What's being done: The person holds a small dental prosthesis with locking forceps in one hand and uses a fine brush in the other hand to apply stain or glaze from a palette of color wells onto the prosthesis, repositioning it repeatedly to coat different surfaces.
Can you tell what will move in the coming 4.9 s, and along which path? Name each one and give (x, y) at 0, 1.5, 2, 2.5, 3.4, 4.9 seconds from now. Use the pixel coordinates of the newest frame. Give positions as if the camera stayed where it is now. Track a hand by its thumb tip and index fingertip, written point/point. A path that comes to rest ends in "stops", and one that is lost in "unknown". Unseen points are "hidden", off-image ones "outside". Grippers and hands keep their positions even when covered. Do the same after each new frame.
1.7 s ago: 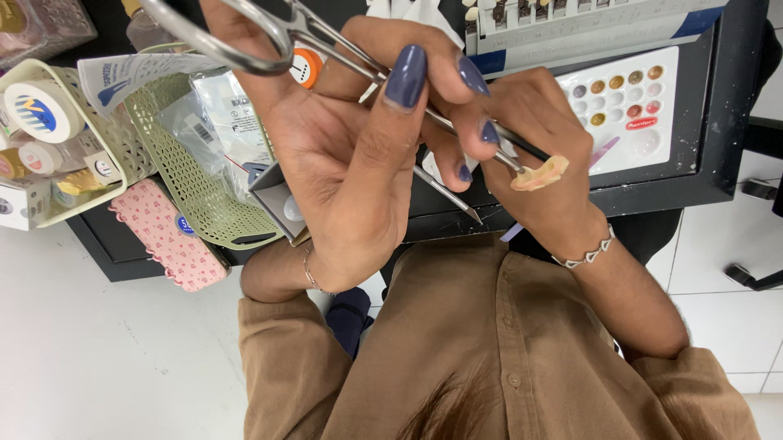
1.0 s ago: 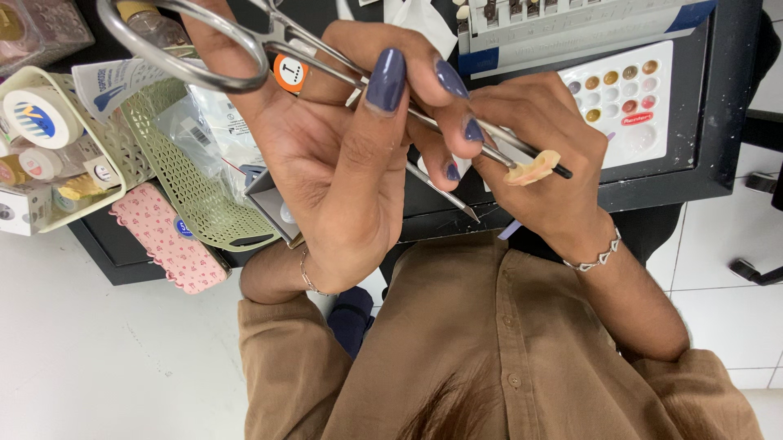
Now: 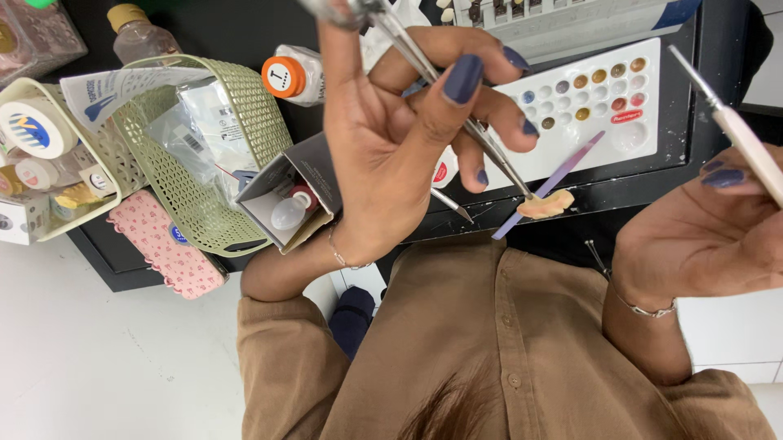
steel locking forceps: (428, 71) (493, 50) (494, 58) (495, 59) (493, 44) (474, 63)
small dental prosthesis: (546, 205) (558, 172) (549, 177) (550, 173) (556, 156) (536, 176)
fine white-handled brush: (740, 134) outside hidden hidden (757, 149) (726, 170)
left hand: (445, 78)/outside (522, 69)/outside (522, 75)/outside (520, 76)/outside (512, 63)/(515, 45) (492, 67)/outside
right hand: (782, 219)/(721, 175) outside unknown

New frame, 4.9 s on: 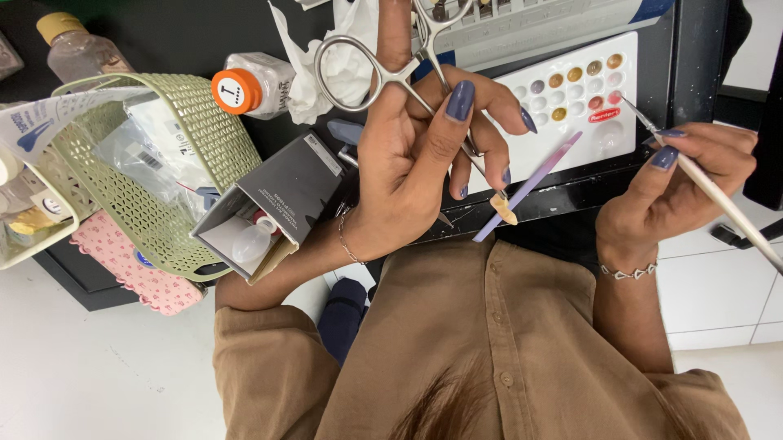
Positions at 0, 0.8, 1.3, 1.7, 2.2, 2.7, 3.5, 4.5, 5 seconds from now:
steel locking forceps: (431, 88) (446, 89) (456, 92) (459, 94) (454, 91) (460, 94) (456, 94) (475, 102) (475, 99)
small dental prosthesis: (503, 209) (493, 212) (480, 231) (475, 233) (471, 227) (463, 238) (463, 242) stops
fine white-handled brush: (703, 181) (707, 174) (639, 252) (616, 270) (627, 268) (640, 271) (654, 261) (617, 278) (607, 284)
left hand: (447, 97)/outside (461, 103)/(480, 99) (473, 109)/(469, 23) (469, 119)/(466, 31) (465, 114)/(459, 22) (466, 114)/(468, 20) (464, 106)/(465, 14) (479, 130)/(483, 22) (482, 124)/(481, 26)
right hand: (665, 152)/(674, 144) (695, 166)/(710, 157) (665, 266)/(638, 243) (630, 279)/(611, 243) (601, 269)/(618, 241) (644, 304)/(635, 257) (645, 286)/(645, 246) (614, 285)/(605, 250) (613, 292)/(599, 260)

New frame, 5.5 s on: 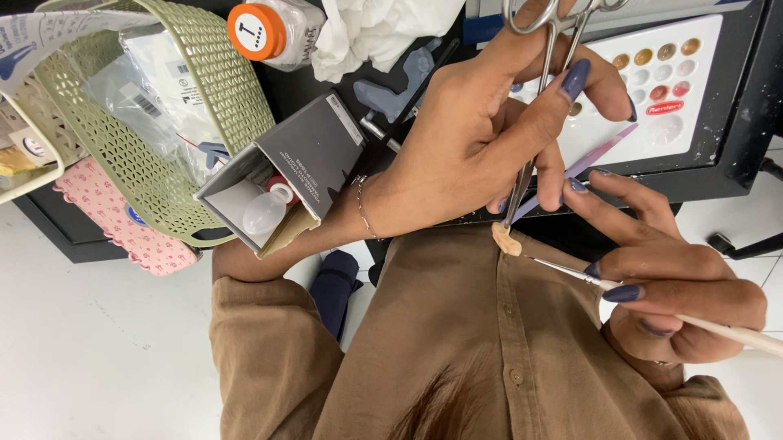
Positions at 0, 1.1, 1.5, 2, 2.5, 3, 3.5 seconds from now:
fine white-handled brush: (667, 310) (656, 309) (665, 307) (710, 316) (694, 301) (673, 314) (662, 313)
left hand: (559, 95)/outside (561, 93)/outside (563, 92)/outside (567, 95)/outside (566, 97)/outside (563, 98)/outside (562, 100)/(588, 3)
right hand: (658, 319)/(642, 285) (615, 308)/(637, 282) (664, 311)/(660, 273) (719, 352)/(697, 306) (677, 312)/(669, 280) (679, 321)/(670, 287) (640, 313)/(641, 287)

